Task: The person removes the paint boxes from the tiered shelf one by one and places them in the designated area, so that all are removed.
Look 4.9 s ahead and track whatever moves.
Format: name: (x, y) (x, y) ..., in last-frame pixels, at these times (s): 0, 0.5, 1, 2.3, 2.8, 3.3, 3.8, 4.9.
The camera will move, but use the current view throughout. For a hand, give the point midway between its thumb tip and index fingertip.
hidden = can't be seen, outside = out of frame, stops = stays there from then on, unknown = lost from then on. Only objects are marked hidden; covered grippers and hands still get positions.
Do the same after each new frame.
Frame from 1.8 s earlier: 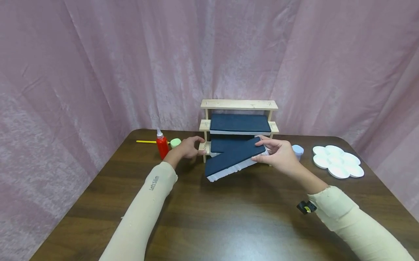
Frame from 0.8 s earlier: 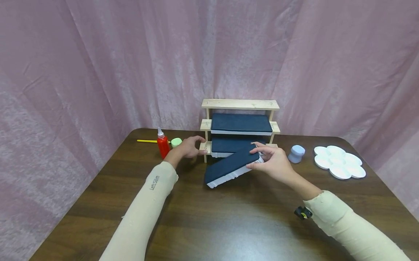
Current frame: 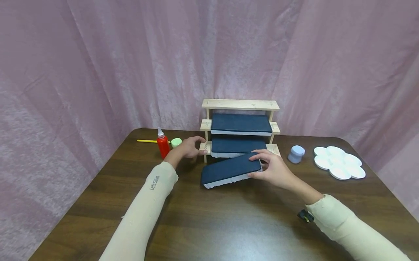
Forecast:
right hand: (246, 167) (251, 171) (248, 174) (245, 179) (246, 179) (251, 170) (259, 150) (263, 135)

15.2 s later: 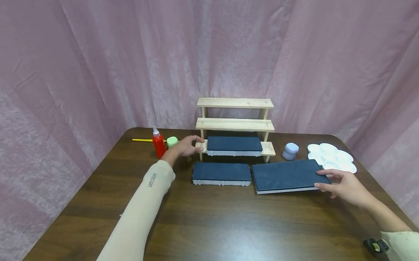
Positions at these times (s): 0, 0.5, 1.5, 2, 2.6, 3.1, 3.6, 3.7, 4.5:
right hand: (313, 178) (309, 183) (306, 183) (306, 183) (306, 182) (303, 170) (290, 167) (288, 166) (271, 160)

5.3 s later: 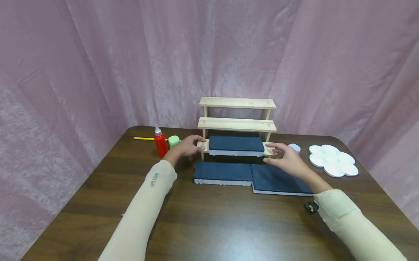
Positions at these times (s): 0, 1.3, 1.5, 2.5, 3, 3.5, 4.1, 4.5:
narrow dark blue paint box: (236, 146) (236, 146) (237, 146) (237, 145) (238, 147) (238, 149) (239, 152) (240, 156)
right hand: (262, 152) (249, 148) (250, 149) (251, 147) (253, 148) (254, 149) (256, 153) (257, 155)

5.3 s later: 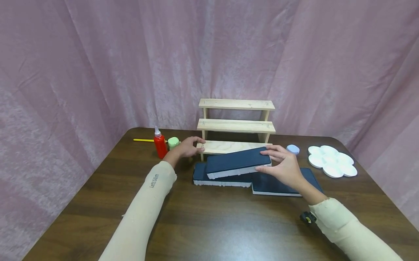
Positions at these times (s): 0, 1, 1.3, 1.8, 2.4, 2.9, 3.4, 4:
narrow dark blue paint box: (238, 162) (236, 171) (235, 173) (234, 176) (230, 182) (228, 184) (225, 187) (222, 190)
right hand: (257, 160) (255, 166) (255, 168) (253, 169) (248, 177) (245, 179) (241, 184) (243, 188)

